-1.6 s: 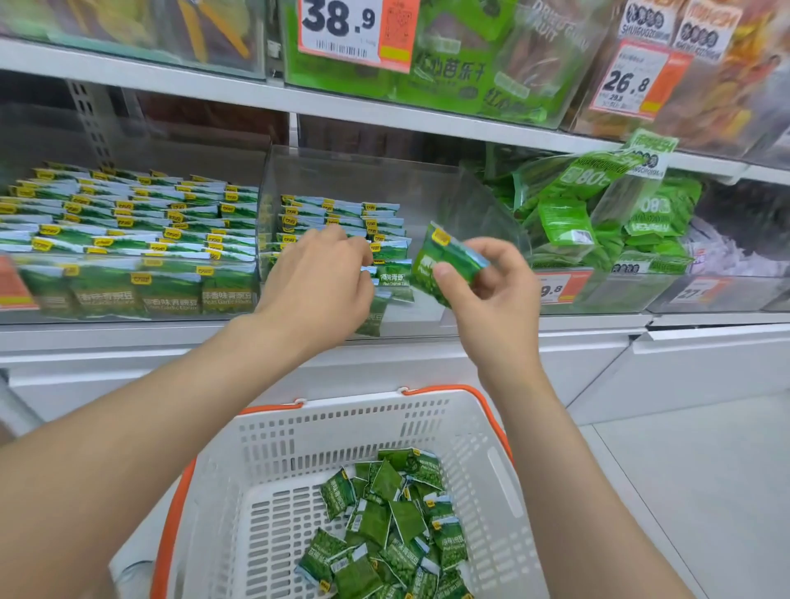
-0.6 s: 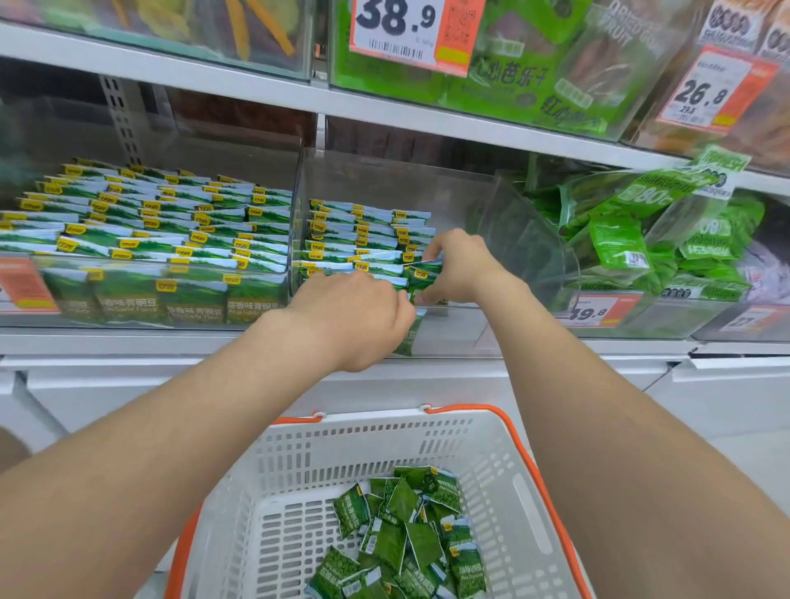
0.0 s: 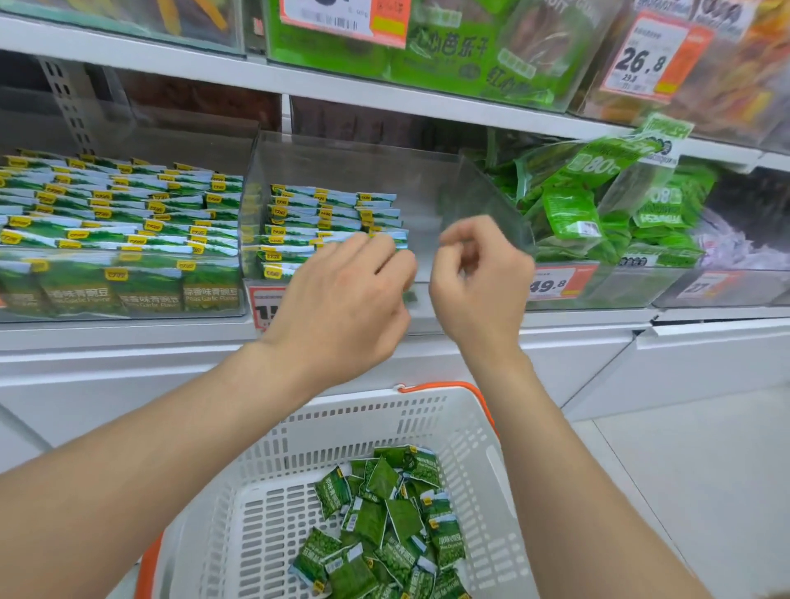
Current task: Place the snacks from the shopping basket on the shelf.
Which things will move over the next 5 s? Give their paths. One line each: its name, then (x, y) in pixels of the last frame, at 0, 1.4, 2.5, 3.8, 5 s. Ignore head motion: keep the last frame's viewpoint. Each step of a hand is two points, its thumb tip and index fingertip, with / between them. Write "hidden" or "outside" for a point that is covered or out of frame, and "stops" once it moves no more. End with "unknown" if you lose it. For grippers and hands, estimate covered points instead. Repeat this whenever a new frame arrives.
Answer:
green pea snack packet: hidden hidden (442, 239) (391, 258) hidden
left hand: (390, 298)/(389, 288) (393, 464)/(383, 476) (393, 292)/(379, 268) (355, 297)/(355, 274) (342, 463)/(336, 473)
right hand: (458, 249)/(447, 245) (440, 546)/(438, 551) (450, 245)/(470, 236) (410, 239)/(416, 228) (435, 490)/(428, 469)

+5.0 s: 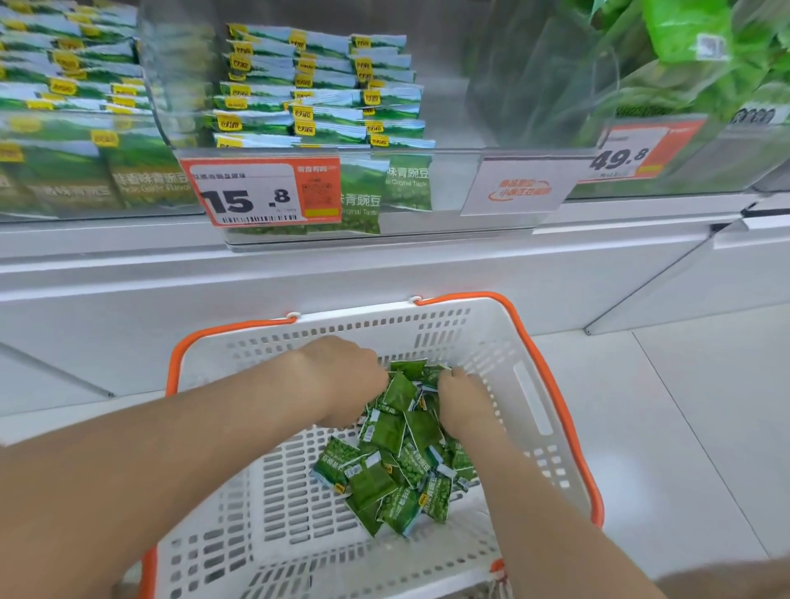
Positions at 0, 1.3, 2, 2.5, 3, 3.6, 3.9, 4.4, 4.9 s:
green pea snack packet: hidden (398, 272) (404, 113) (389, 130) hidden hidden hidden hidden hidden
green pea snack packet: hidden hidden hidden hidden hidden hidden (455, 420) (417, 351) (446, 204)
left hand: (349, 382)/(344, 392) (415, 228)/(399, 235) (327, 171)/(328, 168) (342, 172)/(343, 136) (412, 360)/(404, 363) (407, 410)/(398, 424) (408, 403)/(397, 417) (416, 378)/(390, 349) (427, 160)/(426, 218)
right hand: (455, 403)/(447, 382) (399, 269)/(401, 219) (412, 123)/(419, 104) (419, 90)/(408, 90) (445, 348)/(444, 368) (447, 448)/(468, 405) (436, 469)/(464, 420) (407, 331)/(437, 357) (455, 196)/(463, 177)

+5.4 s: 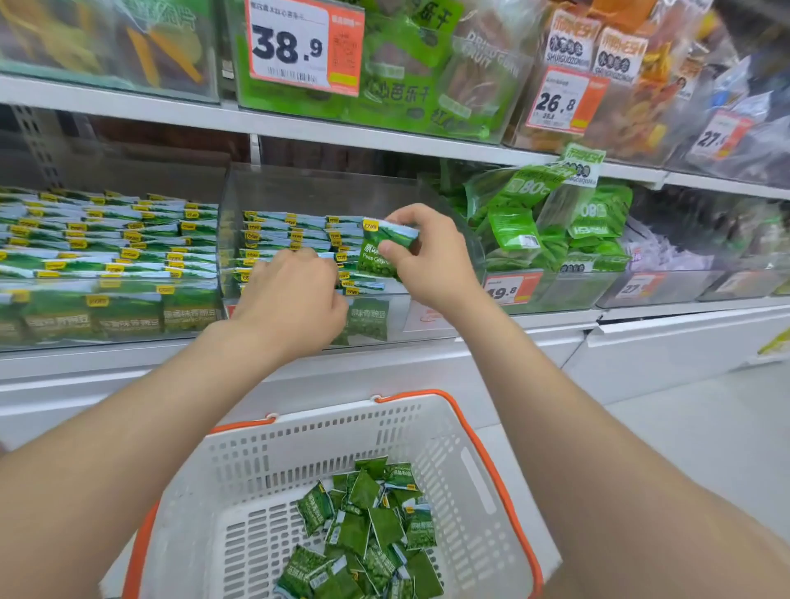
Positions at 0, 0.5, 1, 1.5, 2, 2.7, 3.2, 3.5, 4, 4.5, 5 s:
green pea snack packet: (385, 247) (369, 312) stops
green pea snack packet: hidden hidden hidden hidden hidden (393, 467) (428, 342) (402, 251) (397, 239) (378, 236) (376, 232)
left hand: (331, 290)/(328, 285) (332, 322)/(319, 323) (347, 319)/(339, 294) (384, 382)/(369, 384) (347, 523)/(368, 518) (397, 469)/(404, 461) (431, 333)/(438, 339) (395, 256)/(387, 269) (383, 279)/(355, 269) (378, 279)/(359, 249) (375, 255)/(359, 252)
right hand: (384, 245)/(387, 231) (372, 316)/(379, 300) (358, 307)/(380, 287) (418, 376)/(426, 375) (415, 454)/(414, 456) (436, 422)/(438, 430) (445, 377)/(444, 366) (427, 264)/(425, 261) (410, 239)/(415, 233) (392, 232)/(396, 221) (395, 230)/(389, 219)

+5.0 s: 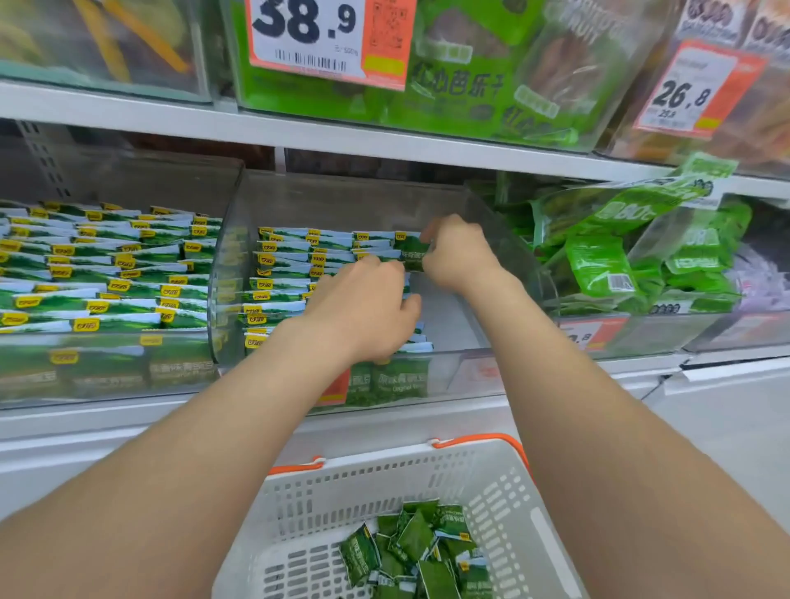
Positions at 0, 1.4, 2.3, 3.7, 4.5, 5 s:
green pea snack packet: hidden hidden (431, 439) (415, 257) stops
left hand: (415, 294)/(394, 286) (383, 481)/(390, 484) (425, 411)/(429, 378) (420, 337)/(392, 315) (468, 428)/(464, 414) (416, 532)/(410, 535)
right hand: (438, 255)/(431, 239) (424, 580)/(417, 559) (424, 449)/(414, 390) (420, 253)/(445, 233) (504, 398)/(479, 395) outside/(427, 576)

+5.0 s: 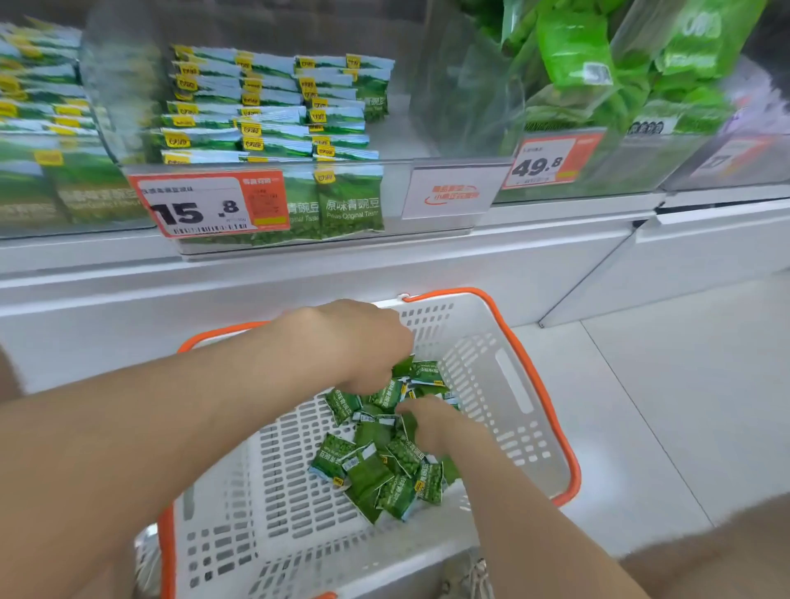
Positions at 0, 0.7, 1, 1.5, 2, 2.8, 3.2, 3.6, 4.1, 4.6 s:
green pea snack packet: (407, 422) (372, 344) (373, 264) (407, 40) (376, 92) stops
left hand: (377, 356)/(373, 361) (326, 315)/(365, 295) (361, 292)/(354, 238) (331, 85)/(322, 91) (343, 151)/(338, 149) (383, 134)/(379, 120) (413, 327)/(419, 325) (374, 346)/(377, 359) (384, 331)/(391, 336) (383, 343)/(380, 285)
right hand: (430, 432)/(402, 412) (364, 357)/(370, 333) (370, 288)/(370, 253) (411, 23)/(432, 49) (382, 92)/(393, 67) (432, 68)/(407, 51) (438, 309)/(432, 311) (440, 433)/(442, 402) (428, 424)/(430, 410) (373, 295)/(359, 292)

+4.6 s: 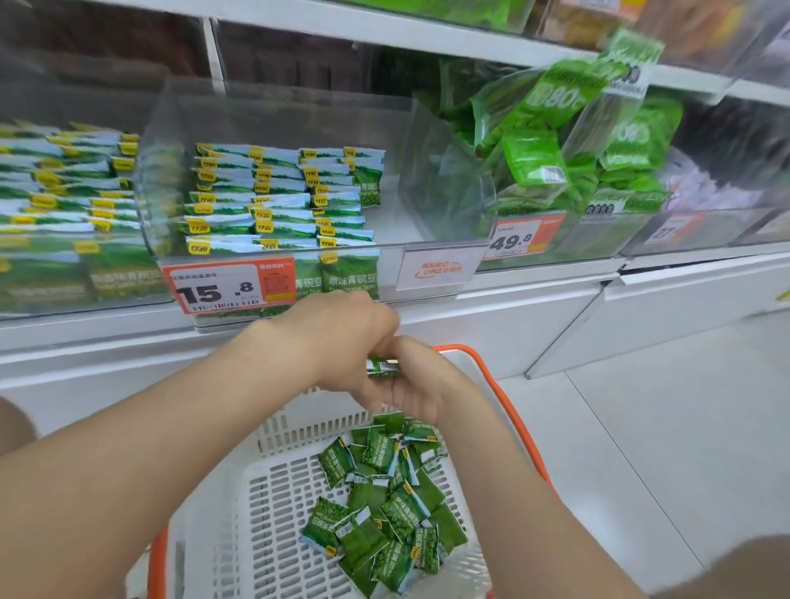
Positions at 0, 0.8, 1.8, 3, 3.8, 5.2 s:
green pea snack packet: (383, 367) (383, 235) (373, 185) (373, 191) (373, 191) hidden
green pea snack packet: hidden hidden hidden hidden (412, 435) (411, 209)
left hand: (380, 404)/(377, 349) (377, 206)/(372, 206) (372, 231)/(347, 207) (415, 366)/(406, 363) (338, 395)/(347, 406) (414, 224)/(379, 223)
right hand: (369, 356)/(355, 353) (422, 214)/(419, 207) (399, 180)/(399, 158) (446, 327)/(431, 335) (422, 465)/(407, 438) (460, 200)/(425, 235)

